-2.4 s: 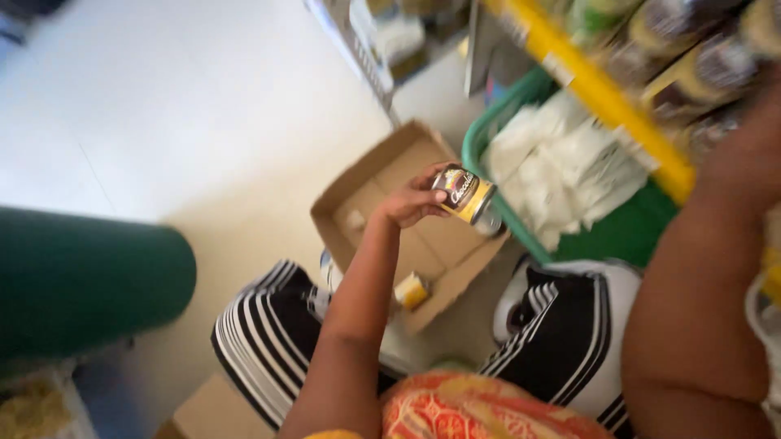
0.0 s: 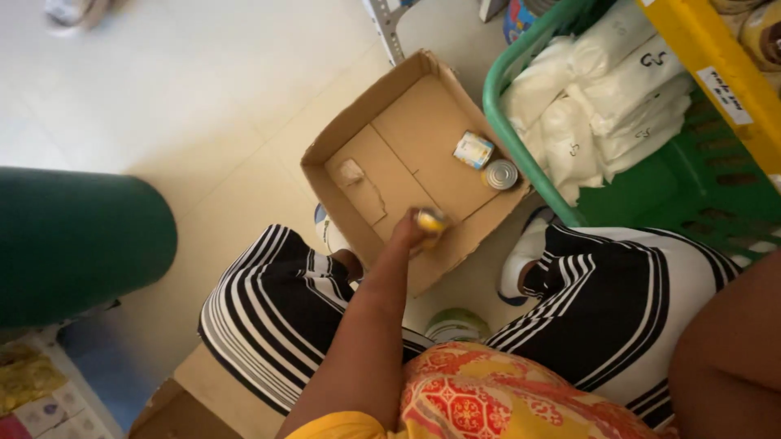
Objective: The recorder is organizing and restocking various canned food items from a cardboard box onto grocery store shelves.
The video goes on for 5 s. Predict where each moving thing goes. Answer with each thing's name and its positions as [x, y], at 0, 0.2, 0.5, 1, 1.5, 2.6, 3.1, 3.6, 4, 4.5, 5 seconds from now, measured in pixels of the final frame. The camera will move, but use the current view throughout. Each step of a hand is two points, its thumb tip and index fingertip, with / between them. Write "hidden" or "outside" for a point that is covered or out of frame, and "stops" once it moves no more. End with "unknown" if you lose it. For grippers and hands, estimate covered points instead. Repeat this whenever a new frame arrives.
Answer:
yellow-label can: [428, 224] [449, 180] [515, 145] outside outside outside stops
blue and white can: [473, 150] [473, 150] [473, 150] [473, 150] [473, 150] [451, 197] [457, 159] outside hidden outside outside
left hand: [437, 233]/[424, 211] [451, 191]/[445, 165] [491, 156]/[515, 123] [568, 80]/[570, 58] [467, 139]/[458, 141] [442, 202]/[443, 187] [464, 179]/[448, 140] [561, 143]/[553, 89] [688, 226]/[651, 166] [729, 318]/[728, 287] [664, 253]/[656, 249]

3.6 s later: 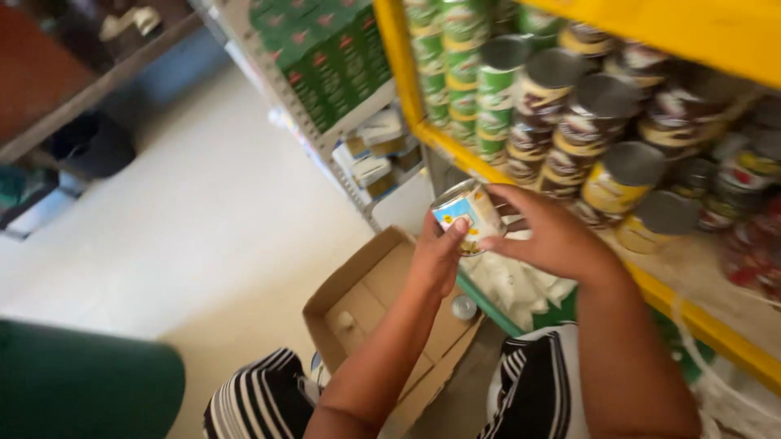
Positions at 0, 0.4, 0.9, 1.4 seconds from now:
blue and white can: [466, 217] [665, 251] outside outside
left hand: [462, 220]/[458, 198] [549, 255]/[524, 229] [652, 343]/[645, 321] [598, 308]/[596, 309]
right hand: [485, 244]/[490, 186] [522, 279]/[561, 209] outside outside

